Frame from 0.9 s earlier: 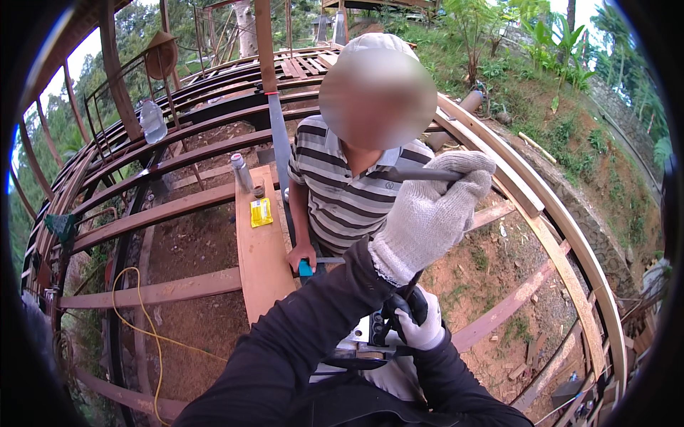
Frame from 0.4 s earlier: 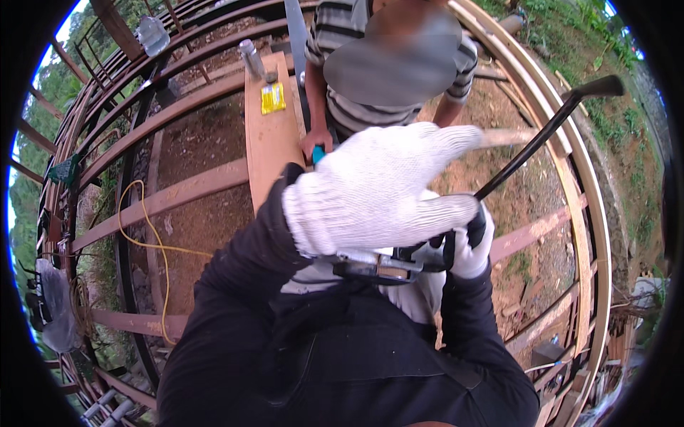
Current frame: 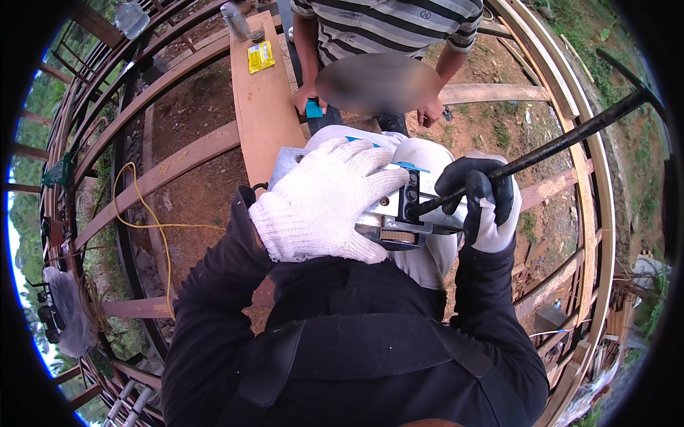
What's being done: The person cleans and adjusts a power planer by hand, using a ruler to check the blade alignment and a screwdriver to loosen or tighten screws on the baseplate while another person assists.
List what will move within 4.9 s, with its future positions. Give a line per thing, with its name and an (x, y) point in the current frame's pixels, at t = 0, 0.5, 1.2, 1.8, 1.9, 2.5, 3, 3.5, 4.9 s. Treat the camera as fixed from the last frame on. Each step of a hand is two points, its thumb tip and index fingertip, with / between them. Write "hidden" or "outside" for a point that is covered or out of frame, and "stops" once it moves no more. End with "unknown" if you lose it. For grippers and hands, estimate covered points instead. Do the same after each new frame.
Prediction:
black T-handle socket wrench: (534, 157) (541, 173) (403, 155) (177, 158) (180, 148) (257, 123) (270, 129) stops
blue and silver power planer: (390, 205) (388, 201) (381, 188) (360, 192) (361, 194) (363, 192) (405, 189) (422, 197) (401, 169)
steel square ruler with teal handle: (315, 109) (315, 109) (315, 109) (315, 109) (315, 109) (315, 109) (315, 109) (315, 109) (333, 101)
left hand: (378, 249)/(399, 176) (380, 248)/(403, 176) (414, 231)/(420, 166) (156, 80)/(174, 125) (159, 87)/(176, 106) (265, 128)/(265, 132) (395, 205)/(416, 181) (393, 223)/(411, 199) (393, 225)/(408, 173)
right hand: (482, 181)/(457, 170) (521, 182)/(482, 172) (439, 254)/(445, 235) (422, 256)/(434, 161) (425, 253)/(435, 162) (429, 256)/(433, 169) (422, 236)/(436, 154) (425, 248)/(442, 167) (370, 121)/(359, 98)

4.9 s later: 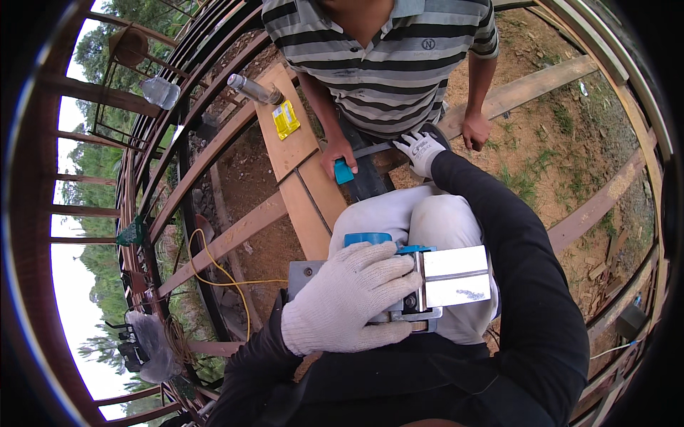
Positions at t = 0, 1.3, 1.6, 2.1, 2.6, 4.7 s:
blue and silver power planer: (406, 283) (395, 318) (402, 319) (403, 318) (404, 316) (415, 333)
steel square ruler with teal handle: (372, 149) (619, 331) (514, 375) (499, 353) (457, 370) (485, 387)
left hand: (405, 331)/(421, 277) (395, 350)/(412, 311) (399, 348)/(419, 310) (394, 360)/(420, 315) (395, 355)/(420, 310) (404, 362)/(438, 319)

